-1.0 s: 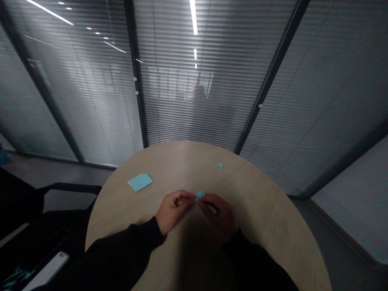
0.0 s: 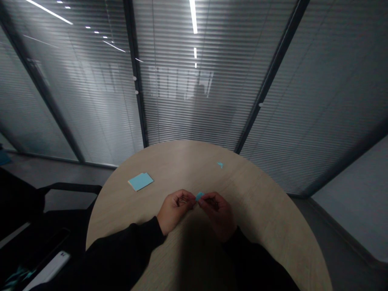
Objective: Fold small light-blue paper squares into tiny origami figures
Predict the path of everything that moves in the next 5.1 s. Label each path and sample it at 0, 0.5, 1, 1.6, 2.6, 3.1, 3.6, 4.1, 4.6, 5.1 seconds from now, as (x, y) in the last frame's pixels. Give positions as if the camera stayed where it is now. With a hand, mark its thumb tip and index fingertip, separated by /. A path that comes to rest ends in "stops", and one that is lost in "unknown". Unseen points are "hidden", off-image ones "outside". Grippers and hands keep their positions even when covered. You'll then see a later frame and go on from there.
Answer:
small light-blue folded paper: (199, 196) (199, 197) (199, 197) (198, 198) (200, 202) (200, 203) (200, 206) (200, 208) (200, 210) (201, 202)
left hand: (197, 201)/(195, 200) (198, 203)/(196, 200) (197, 201)/(195, 201) (195, 200)/(194, 204) (199, 204)/(195, 210) (200, 205)/(197, 212) (199, 205)/(198, 214) (201, 205)/(199, 215) (201, 207)/(198, 217) (198, 200)/(198, 210)
right hand: (200, 200)/(202, 200) (201, 199)/(203, 200) (201, 199)/(204, 200) (200, 201)/(204, 195) (199, 204)/(200, 206) (200, 203)/(199, 208) (201, 200)/(201, 211) (200, 200)/(200, 210) (200, 202)/(200, 212) (208, 196)/(205, 199)

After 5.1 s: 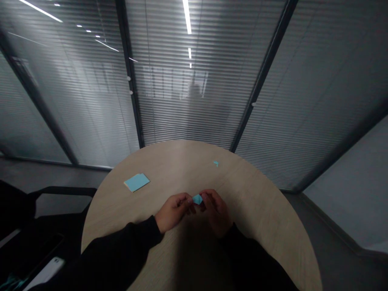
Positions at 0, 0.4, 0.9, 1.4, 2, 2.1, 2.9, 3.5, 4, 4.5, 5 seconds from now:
left hand: (194, 198)/(194, 208) (194, 196)/(195, 206) (194, 199)/(197, 208) (196, 204)/(202, 202) (195, 202)/(203, 199) (196, 203)/(203, 200) (197, 208)/(204, 197) (195, 212)/(203, 193) (195, 208)/(202, 194) (193, 200)/(200, 195) (194, 201)/(200, 196)
right hand: (204, 193)/(201, 197) (200, 198)/(202, 196) (199, 198)/(201, 196) (198, 201)/(197, 200) (197, 201)/(198, 202) (197, 201)/(198, 202) (198, 200)/(196, 201) (196, 201)/(196, 201) (196, 200)/(194, 200) stops

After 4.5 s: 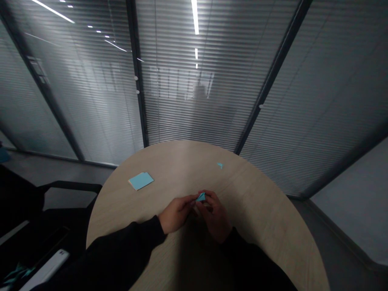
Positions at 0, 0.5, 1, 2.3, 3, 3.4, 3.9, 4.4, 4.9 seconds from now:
small light-blue folded paper: (201, 197) (202, 199) (200, 201) (197, 201) (196, 201) stops
left hand: (197, 202)/(204, 197) (198, 203)/(204, 198) (194, 201)/(201, 197) (194, 202)/(197, 199) (198, 203)/(197, 201) (198, 203)/(197, 201) (198, 207)/(198, 202) (196, 203)/(198, 200) (193, 202)/(196, 199)

